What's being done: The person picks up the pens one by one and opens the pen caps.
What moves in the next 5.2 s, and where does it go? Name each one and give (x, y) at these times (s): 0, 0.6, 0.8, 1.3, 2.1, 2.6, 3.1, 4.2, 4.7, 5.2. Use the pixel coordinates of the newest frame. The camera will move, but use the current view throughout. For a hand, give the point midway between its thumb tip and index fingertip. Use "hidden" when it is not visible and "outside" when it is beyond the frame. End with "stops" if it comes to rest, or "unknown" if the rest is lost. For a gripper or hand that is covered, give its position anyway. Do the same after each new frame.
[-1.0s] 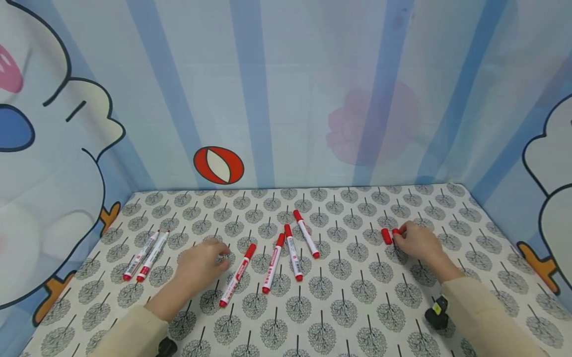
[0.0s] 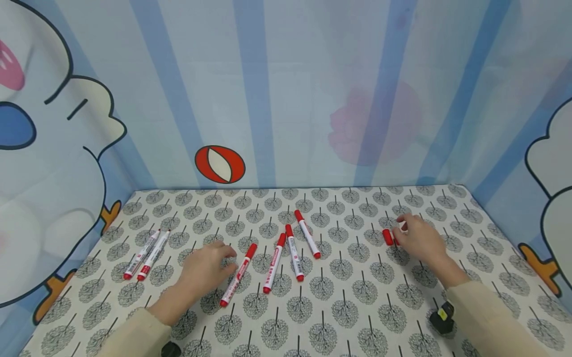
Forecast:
white and red marker: (239, 276) (239, 275) (240, 275) (239, 272) (242, 259) (250, 252) (267, 246) (290, 240) (296, 242) (294, 244)
red marker cap: (251, 250) (252, 250) (252, 250) (253, 251) (260, 244) (270, 241) (288, 238) (312, 237) (320, 240) (322, 242)
left hand: (240, 256) (244, 263) (245, 266) (243, 270) (242, 257) (249, 249) (262, 243) (285, 237) (290, 238) (291, 240)
right hand: (387, 221) (369, 218) (365, 219) (355, 221) (349, 224) (342, 225) (334, 228) (316, 233) (313, 236) (312, 240)

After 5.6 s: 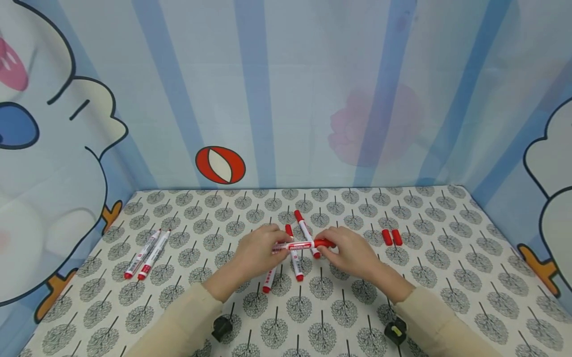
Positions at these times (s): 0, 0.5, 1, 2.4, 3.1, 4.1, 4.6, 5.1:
white and red marker: (296, 246) (296, 245) (286, 238) (242, 243) (217, 240) (197, 230) (182, 237) (174, 243)
red marker cap: (324, 243) (324, 243) (338, 238) (335, 241) stops
left hand: (289, 242) (290, 241) (279, 236) (241, 241) (221, 238) (199, 234) (187, 238) (181, 246)
right hand: (313, 241) (313, 240) (326, 234) (326, 237) stops

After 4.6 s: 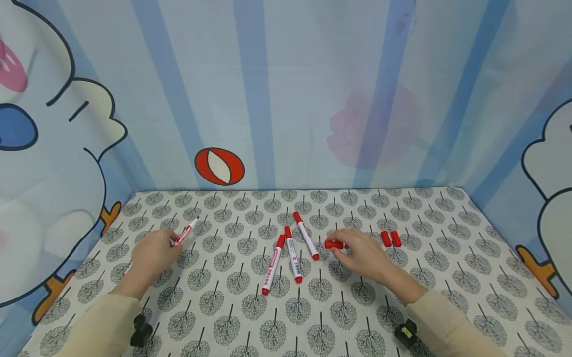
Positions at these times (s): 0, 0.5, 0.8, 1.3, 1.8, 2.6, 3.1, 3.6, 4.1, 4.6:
white and red marker: (181, 238) (173, 245) (172, 247) (171, 248) (169, 249) (168, 250) (169, 249) (167, 252) (166, 255) (164, 258)
red marker cap: (334, 245) (334, 245) (334, 245) (334, 246) (334, 246) (334, 246) (336, 245) (338, 245) (343, 242) (352, 238)
left hand: (186, 240) (180, 247) (177, 255) (174, 257) (173, 256) (172, 256) (175, 254) (190, 244) (206, 245) (218, 248)
right hand: (325, 240) (325, 242) (325, 242) (326, 242) (326, 243) (326, 243) (327, 242) (329, 240) (334, 238) (342, 235)

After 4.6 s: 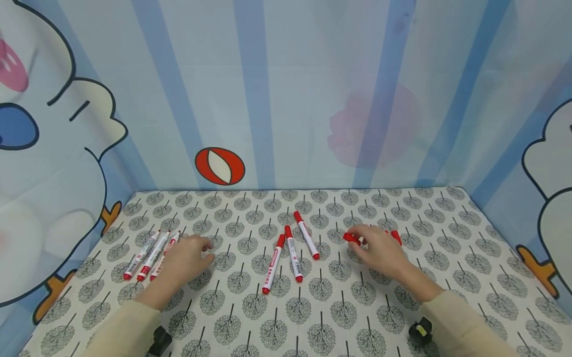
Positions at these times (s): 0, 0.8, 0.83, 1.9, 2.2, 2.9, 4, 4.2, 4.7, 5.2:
red marker cap: (352, 238) (375, 230) (377, 230) (404, 228) (406, 229) (406, 234) stops
left hand: (218, 247) (235, 249) (235, 249) (253, 247) (258, 247) (269, 248) (272, 249) (275, 250) (280, 253) (279, 254)
right hand: (343, 235) (365, 227) (366, 227) (394, 227) (395, 229) (398, 233) (395, 226) (392, 225) (378, 225) (364, 226)

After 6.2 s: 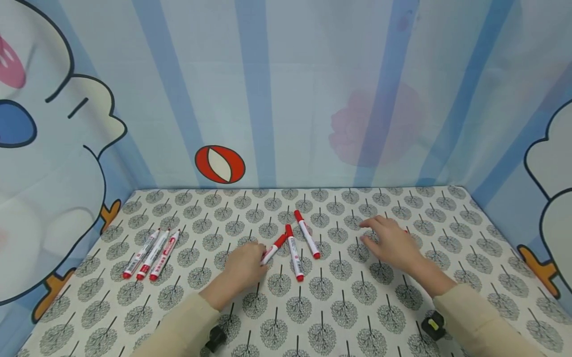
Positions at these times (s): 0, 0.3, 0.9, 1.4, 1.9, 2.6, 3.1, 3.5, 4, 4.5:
white and red marker: (267, 256) (263, 254) (256, 246) (263, 240) (273, 241) (292, 241) (298, 244) stops
red marker cap: (281, 240) (277, 240) (276, 236) (284, 233) (295, 235) (314, 238) (322, 242) (325, 242) stops
left hand: (265, 258) (259, 255) (256, 246) (260, 238) (269, 238) (284, 238) (290, 241) stops
right hand: (354, 228) (354, 228) (352, 229) (347, 229) (333, 229) (318, 234) (314, 238) stops

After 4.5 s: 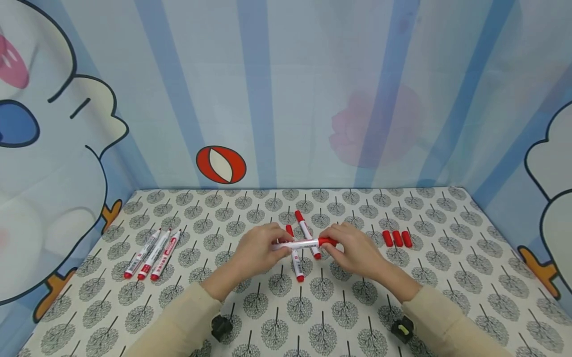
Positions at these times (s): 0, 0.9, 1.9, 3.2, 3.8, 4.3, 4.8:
white and red marker: (299, 244) (300, 245) (272, 239) (242, 235) (223, 233) (206, 231) (193, 235)
red marker cap: (327, 241) (328, 243) (357, 236) (360, 237) stops
left hand: (292, 242) (292, 241) (268, 236) (240, 234) (223, 233) (209, 231) (197, 236)
right hand: (317, 240) (319, 241) (344, 234) (348, 234) stops

